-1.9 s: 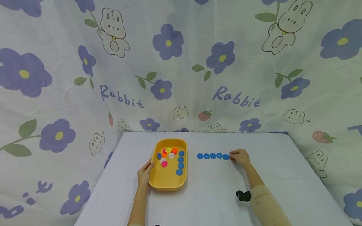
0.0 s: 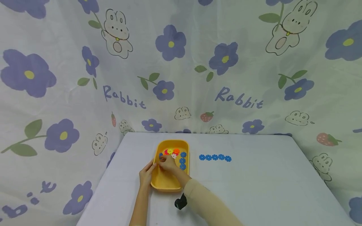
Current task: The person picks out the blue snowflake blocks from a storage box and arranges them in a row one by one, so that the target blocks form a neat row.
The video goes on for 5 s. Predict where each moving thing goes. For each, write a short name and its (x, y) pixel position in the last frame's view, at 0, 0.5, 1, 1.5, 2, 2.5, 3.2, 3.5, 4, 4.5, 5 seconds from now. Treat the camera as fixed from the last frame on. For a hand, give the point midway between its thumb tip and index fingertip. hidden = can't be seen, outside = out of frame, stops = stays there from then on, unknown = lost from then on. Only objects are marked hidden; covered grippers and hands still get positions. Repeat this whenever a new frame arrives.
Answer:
blue snowflake block: (161, 156) (161, 156) (160, 157) (164, 154) (169, 151) (196, 147) (237, 155) (238, 161) stops
right hand: (155, 162) (156, 160) (154, 159) (154, 163) (168, 149) (196, 146) (238, 156) (240, 162) (237, 162) (234, 156) (187, 156)

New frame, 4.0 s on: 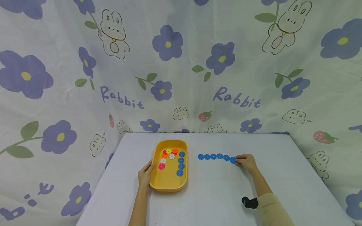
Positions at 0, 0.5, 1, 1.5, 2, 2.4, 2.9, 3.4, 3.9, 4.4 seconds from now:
blue snowflake block: (181, 160) (181, 160) (181, 160) (181, 160) (181, 160) (181, 160) (170, 169) (158, 178) hidden hidden
blue snowflake block: (182, 166) (182, 166) (182, 166) (182, 166) (182, 166) (182, 166) (172, 175) (163, 184) hidden hidden
right hand: (235, 161) (233, 155) (185, 156) (158, 170) (151, 178) (161, 164) (167, 163) (154, 178) (151, 187) (152, 187)

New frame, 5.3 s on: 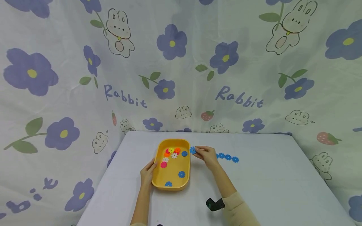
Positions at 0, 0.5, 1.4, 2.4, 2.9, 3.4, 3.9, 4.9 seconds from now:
blue snowflake block: (193, 151) (224, 152) (241, 162) stops
right hand: (192, 149) (226, 152) (243, 163) (207, 159) (178, 163) (167, 166) (163, 182) (157, 189)

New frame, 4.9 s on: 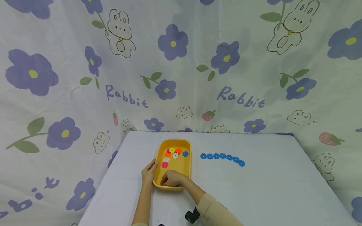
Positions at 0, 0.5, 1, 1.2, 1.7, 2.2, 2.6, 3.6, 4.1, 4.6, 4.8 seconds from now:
blue snowflake block: hidden hidden (172, 164) (180, 160) (203, 153) (236, 155) (249, 159) (249, 165) stops
right hand: (158, 189) (158, 186) (170, 163) (178, 159) (204, 152) (238, 156) (252, 160) (252, 167) (252, 166) (248, 166) (247, 166)

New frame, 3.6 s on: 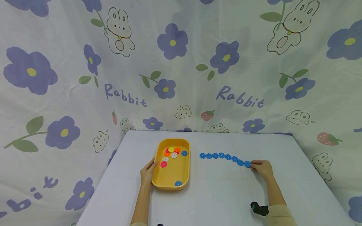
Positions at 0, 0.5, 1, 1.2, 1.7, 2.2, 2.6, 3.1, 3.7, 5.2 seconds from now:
blue snowflake block: (184, 153) (184, 153) (184, 153) (184, 153) (184, 153) (184, 153) (184, 153) (183, 152) hidden (169, 155)
right hand: (251, 166) (250, 165) (247, 166) (246, 165) (247, 160) (203, 159) (175, 159) (178, 152) (164, 163) (167, 156)

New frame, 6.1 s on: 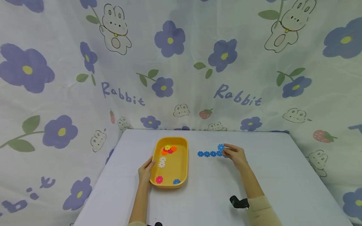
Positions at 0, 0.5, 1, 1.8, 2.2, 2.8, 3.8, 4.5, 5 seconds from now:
blue snowflake block: (221, 148) (252, 158) (255, 166) (252, 164) stops
blue snowflake block: (176, 181) (176, 181) (176, 181) (176, 181) (176, 181) (176, 181) (176, 181) (171, 181) (167, 181)
right hand: (222, 149) (254, 159) (260, 169) (255, 165) (256, 164) (213, 157) (163, 170) (163, 188) (161, 180)

